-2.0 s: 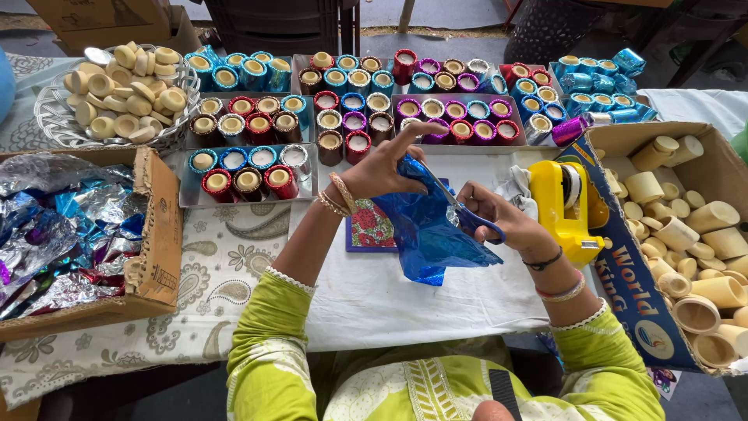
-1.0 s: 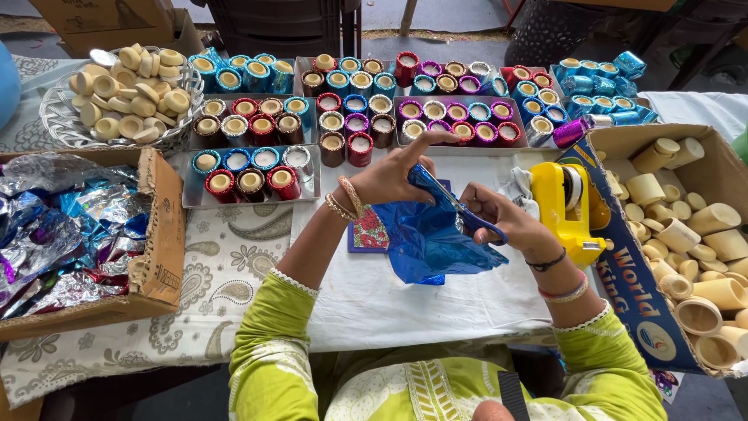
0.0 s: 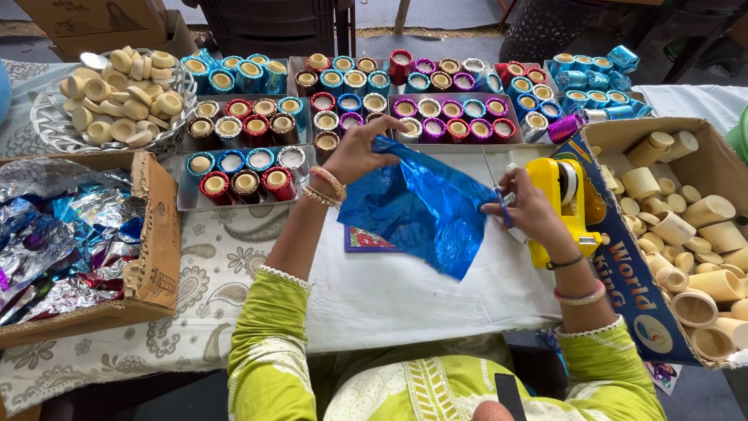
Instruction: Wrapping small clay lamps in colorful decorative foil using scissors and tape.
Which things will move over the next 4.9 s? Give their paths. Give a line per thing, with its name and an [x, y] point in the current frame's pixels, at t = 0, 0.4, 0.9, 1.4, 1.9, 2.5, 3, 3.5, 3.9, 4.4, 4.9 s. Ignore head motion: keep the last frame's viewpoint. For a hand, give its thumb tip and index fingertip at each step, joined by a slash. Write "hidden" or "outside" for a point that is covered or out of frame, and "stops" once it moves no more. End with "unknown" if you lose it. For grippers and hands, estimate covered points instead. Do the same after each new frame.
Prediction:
blue foil sheet: [418, 207] [407, 195] [411, 179] [446, 128] [446, 155] [407, 135] [409, 144] stops
silver-sided foil sheet: hidden [425, 244] [399, 222] [405, 198] [460, 200] stops
left hand: [400, 164]/[409, 130] [389, 158]/[387, 147] [381, 168]/[377, 152] [358, 177]/[365, 163] [429, 152]/[407, 117] [378, 134]/[358, 123] [379, 134]/[379, 119] [377, 131]/[374, 110] [369, 122]/[363, 121] [383, 130]/[363, 103] [374, 128]/[357, 105]
right hand: [483, 208]/[502, 184] [491, 234]/[496, 206] [427, 154]/[427, 141] [475, 107]/[470, 103] [451, 124]/[457, 117] [450, 122]/[450, 129] [453, 122]/[446, 117] [449, 130]/[448, 111] [461, 115]/[461, 116] [456, 118]/[454, 105] [447, 135]/[451, 106]

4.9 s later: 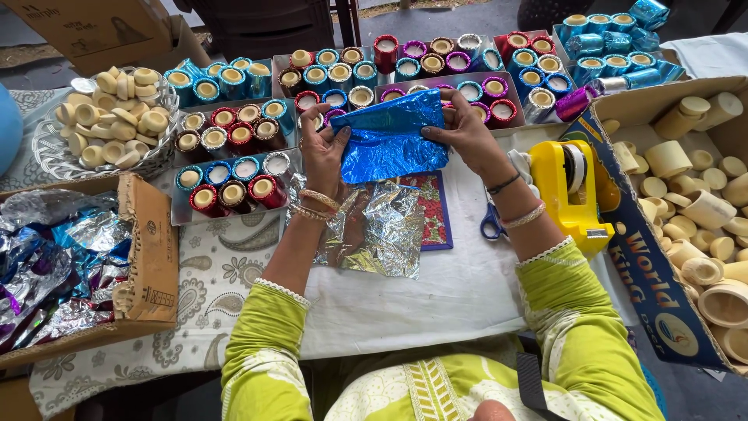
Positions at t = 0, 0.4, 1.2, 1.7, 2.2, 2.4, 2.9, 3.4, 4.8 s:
blue foil sheet: [392, 139] [388, 137] [386, 134] [391, 163] [392, 179] [398, 177] [398, 177] [374, 117] [414, 202]
beige cylindrical lamp cup: hidden hidden hidden hidden hidden hidden hidden [386, 186] [410, 183]
left hand: [349, 128]/[329, 106] [345, 126]/[324, 106] [335, 124]/[315, 111] [360, 141]/[354, 113] [369, 182]/[388, 142] [371, 192]/[391, 139] [366, 208]/[388, 154] [363, 140]/[340, 91] [392, 167]/[393, 143]
right hand: [425, 129]/[430, 97] [426, 128]/[429, 101] [422, 133]/[431, 98] [422, 140]/[418, 114] [415, 154]/[409, 130] [419, 148]/[415, 126] [418, 145]/[415, 124] [395, 188]/[386, 166] [406, 194]/[399, 169]

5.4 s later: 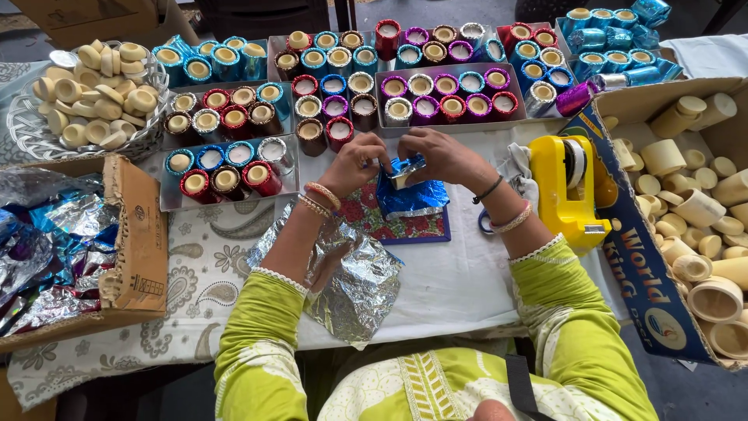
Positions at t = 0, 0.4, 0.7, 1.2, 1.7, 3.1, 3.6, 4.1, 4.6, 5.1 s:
blue foil sheet: [413, 193] [416, 193] [420, 189] [408, 175] [402, 172] [389, 165] [398, 181] [410, 159] stops
beige cylindrical lamp cup: [408, 175] [408, 176] hidden hidden hidden [445, 147] hidden hidden hidden [471, 153]
left hand: [376, 170]/[387, 168] [395, 186]/[389, 181] [391, 204]/[401, 195] [398, 178]/[395, 167] [392, 166]/[391, 149] [367, 149]/[360, 120] [381, 158]/[379, 127] [366, 151]/[365, 130] [365, 142]/[368, 126] [397, 141]/[387, 124]
right hand: [409, 186]/[401, 153] [407, 185]/[411, 167] [408, 183]/[410, 164] [413, 192]/[402, 164] [409, 175]/[406, 158] [437, 167]/[432, 134] [405, 142]/[409, 112] [425, 119]/[430, 115] [425, 117]/[429, 112] [411, 128]/[416, 124]

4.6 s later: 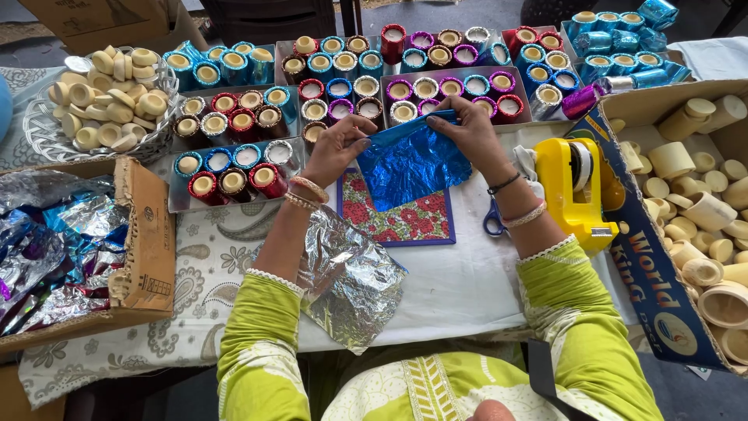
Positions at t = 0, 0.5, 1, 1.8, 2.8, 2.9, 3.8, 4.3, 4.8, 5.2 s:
blue-handled scissors: [493, 215] [493, 215] [493, 215] [493, 215] [489, 215] [493, 220] [492, 237] [471, 236] [466, 236] [458, 240]
blue foil sheet: [411, 161] [412, 165] [400, 176] [403, 175] [395, 179] [395, 180] [400, 191] [408, 198] [416, 207] [417, 211]
left hand: [370, 145]/[373, 129] [401, 144]/[391, 127] [387, 142]/[387, 138] [403, 148]/[394, 125] [390, 146]/[388, 142] [392, 149]/[390, 145] [408, 176]/[411, 168] [414, 187]/[419, 179] [417, 201]/[419, 188] [418, 203]/[421, 193]
right hand: [429, 120]/[433, 115] [415, 132]/[420, 128] [417, 131]/[414, 132] [410, 137]/[412, 135] [498, 232]/[502, 209] [502, 239]/[502, 215] [519, 256]/[492, 227] [506, 253]/[476, 232] [500, 254]/[473, 229] [496, 257]/[473, 234]

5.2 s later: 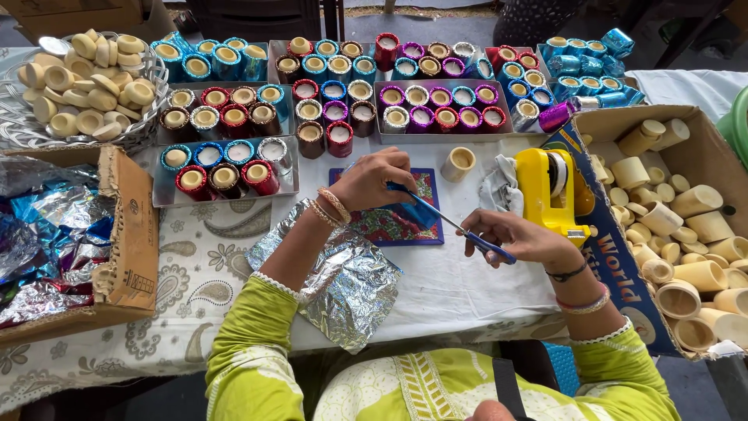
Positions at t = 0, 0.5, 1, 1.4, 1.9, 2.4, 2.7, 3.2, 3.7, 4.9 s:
blue-handled scissors: [464, 232] [464, 230] [460, 228] [458, 225] [459, 221] [455, 221] [452, 220] [444, 217] [453, 214] [444, 210]
blue foil sheet: [409, 210] [407, 219] [414, 217] [422, 214] [426, 209] [426, 205] [426, 205] [427, 210] [409, 199] [415, 212]
left hand: [410, 203]/[413, 192] [412, 207]/[416, 195] [415, 208]/[418, 197] [422, 214]/[423, 201] [419, 216]/[425, 195] [413, 207]/[411, 194] [414, 208]/[412, 197] [418, 215]/[418, 203] [396, 191]/[413, 142] [412, 198]/[430, 149]
right hand: [485, 255]/[462, 233] [484, 257]/[470, 239] [481, 258]/[468, 239] [478, 254]/[466, 235] [476, 248]/[467, 232] [473, 248]/[463, 232] [473, 245]/[461, 232] [465, 238]/[447, 227] [476, 234]/[457, 225] [470, 232]/[449, 223]

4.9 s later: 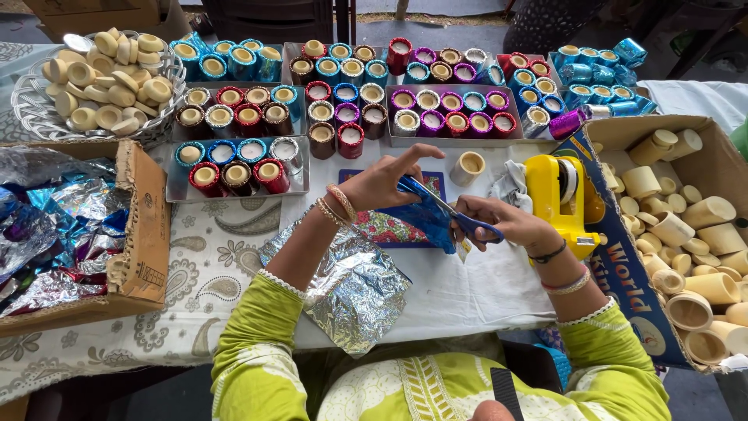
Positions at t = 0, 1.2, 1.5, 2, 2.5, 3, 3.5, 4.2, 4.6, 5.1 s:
blue-handled scissors: [453, 214] [476, 204] [511, 236] [507, 244] [507, 244] [507, 244] [507, 244] [507, 244] [507, 244] hidden
blue foil sheet: [423, 215] [424, 214] [415, 188] [411, 195] [393, 193] [391, 186] [380, 188] [388, 186] stops
silver-sided foil sheet: [351, 283] [351, 283] [351, 283] [351, 283] [351, 283] [351, 283] [351, 283] [351, 283] [304, 322] [373, 245]
beige cylindrical lamp cup: [469, 167] [469, 167] [469, 167] [469, 167] [469, 167] [460, 167] [406, 180] [417, 179] [417, 179] hidden
left hand: [420, 201]/[441, 153] [416, 195]/[435, 145] [394, 171]/[400, 154] [391, 174]/[396, 165] [362, 170]/[374, 163] [359, 165]/[379, 149] [364, 167]/[369, 152] [308, 267]/[314, 249] [316, 230]/[311, 224] [368, 196]/[371, 160]
right hand: [478, 236]/[457, 227] [488, 235]/[476, 216] [501, 252]/[508, 227] [450, 203]/[455, 163] [413, 182]/[406, 159] [450, 186]/[447, 159] [398, 197]/[400, 167] [379, 216]/[382, 209] [328, 304]/[309, 285] [379, 200]/[374, 178]

